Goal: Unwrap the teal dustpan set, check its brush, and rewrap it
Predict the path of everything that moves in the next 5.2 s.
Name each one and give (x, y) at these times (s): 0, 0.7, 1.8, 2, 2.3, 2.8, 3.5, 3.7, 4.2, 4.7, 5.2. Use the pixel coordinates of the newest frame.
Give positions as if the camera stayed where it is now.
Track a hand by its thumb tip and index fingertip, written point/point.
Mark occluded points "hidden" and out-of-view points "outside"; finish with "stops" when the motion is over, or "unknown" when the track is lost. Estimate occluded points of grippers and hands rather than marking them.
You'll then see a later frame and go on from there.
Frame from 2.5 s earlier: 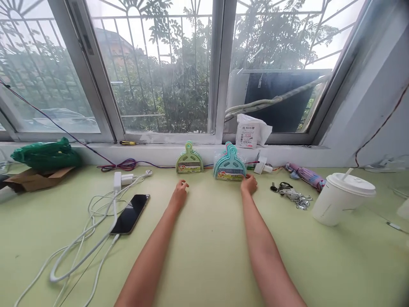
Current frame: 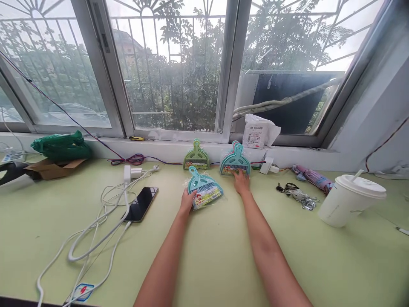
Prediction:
teal dustpan: (203, 188) (203, 188) (213, 190) (220, 192) (222, 204) (243, 196) (233, 193) (226, 197) (223, 199) (221, 201) (208, 202)
teal brush with blue bristles: (203, 187) (202, 187) (212, 189) (218, 192) (220, 204) (241, 195) (231, 192) (222, 197) (218, 197) (252, 200) (261, 216)
colorful label card: (207, 197) (207, 197) (219, 203) (226, 203) (230, 210) (245, 202) (237, 202) (229, 204) (293, 205) stops
clear plastic wrapper: (203, 188) (203, 189) (212, 190) (217, 192) (213, 197) (193, 195) (159, 194) stops
left hand: (197, 190)/(196, 184) (197, 189)/(196, 185) (205, 200)/(201, 189) (204, 197)/(203, 192) (208, 203)/(207, 198) unknown
right hand: (239, 180)/(232, 171) (241, 177)/(236, 169) (228, 200)/(225, 205) (228, 202)/(232, 201) (230, 204)/(233, 200) (250, 201)/(254, 200) (239, 200)/(242, 200) (231, 203)/(232, 204) (250, 198)/(244, 203) (252, 192)/(245, 194) (255, 208)/(262, 208)

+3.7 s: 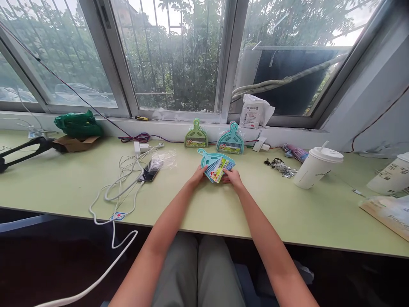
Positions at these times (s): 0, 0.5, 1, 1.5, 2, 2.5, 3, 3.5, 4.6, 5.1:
teal dustpan: (217, 165) (215, 166) (214, 168) (203, 170) (214, 174) (225, 177) (225, 177) (221, 172) (194, 161) (197, 162)
teal brush with blue bristles: (214, 165) (211, 165) (237, 166) (245, 180) (235, 181) (225, 177) (225, 178) (221, 173) (195, 161) (197, 162)
colorful label card: (219, 170) (270, 171) (270, 171) (270, 171) (270, 171) (270, 171) (270, 171) (270, 171) (222, 172) (223, 168)
left hand: (208, 162)/(209, 163) (203, 160)/(205, 163) (202, 163)/(205, 167) (189, 162)/(189, 165) (203, 170)/(202, 171) (213, 176)/(216, 171) (213, 179)/(216, 181) (217, 171)/(213, 164) (193, 164)/(189, 159) (195, 165)/(191, 160)
right hand: (221, 169)/(223, 170) (236, 165)/(232, 170) (238, 159)/(232, 162) (241, 174)/(247, 175) (229, 173)/(230, 172) (221, 176)/(221, 175) (217, 177)/(218, 176) (237, 163)/(236, 162) (224, 172)/(221, 170) (225, 168)/(225, 166)

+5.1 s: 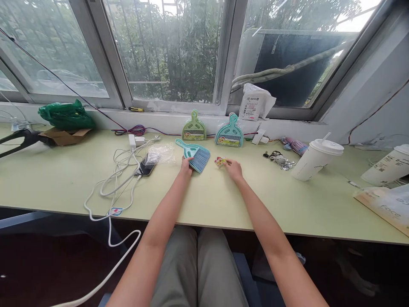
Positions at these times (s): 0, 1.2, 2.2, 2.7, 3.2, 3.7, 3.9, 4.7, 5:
teal dustpan: (195, 156) (209, 155) (221, 156) (225, 156) (220, 158) (224, 161) (220, 161) (219, 149) (214, 152)
teal brush with blue bristles: (196, 156) (209, 155) (220, 156) (224, 155) (219, 157) (222, 161) (218, 161) (218, 147) (212, 151)
colorful label card: (222, 162) (214, 160) (226, 159) (229, 158) (226, 159) (230, 162) (226, 162) (225, 154) (219, 156)
clear plastic wrapper: (161, 154) (161, 154) (186, 159) (191, 161) (188, 158) (188, 154) (186, 155) (210, 135) (208, 142)
left hand: (194, 158)/(189, 154) (209, 163)/(206, 153) (200, 162)/(198, 157) (187, 161)/(192, 161) (196, 164)/(199, 165) (193, 167)/(196, 166) (189, 165)/(194, 157) (201, 150)/(185, 137) (205, 151)/(206, 148)
right hand: (224, 162)/(224, 159) (218, 158)/(222, 155) (227, 159)/(230, 157) (231, 158)/(234, 156) (228, 159)/(230, 155) (231, 161)/(233, 158) (227, 161)/(230, 157) (226, 155)/(230, 154) (221, 156)/(223, 155)

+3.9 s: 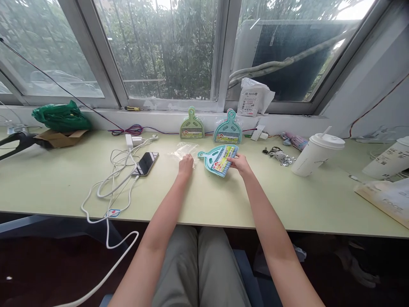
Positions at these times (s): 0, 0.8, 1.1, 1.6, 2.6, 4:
teal dustpan: (219, 159) (217, 147) (211, 150) (214, 146) (227, 140) (210, 152)
teal brush with blue bristles: (217, 159) (216, 145) (210, 149) (214, 144) (226, 139) (210, 151)
colorful label card: (224, 159) (222, 152) (216, 154) (218, 153) (230, 149) (213, 160)
clear plastic wrapper: (183, 153) (207, 133) (205, 140) (210, 139) (226, 138) (210, 153)
left hand: (187, 164)/(192, 156) (199, 148)/(181, 136) (203, 149)/(203, 146) (202, 147)/(206, 145) (217, 157)/(220, 153) (205, 162)/(207, 160)
right hand: (226, 159)/(228, 155) (224, 153)/(228, 151) (219, 154)/(221, 153) (221, 153)/(224, 151) (230, 150)/(234, 148) (228, 155)/(227, 153)

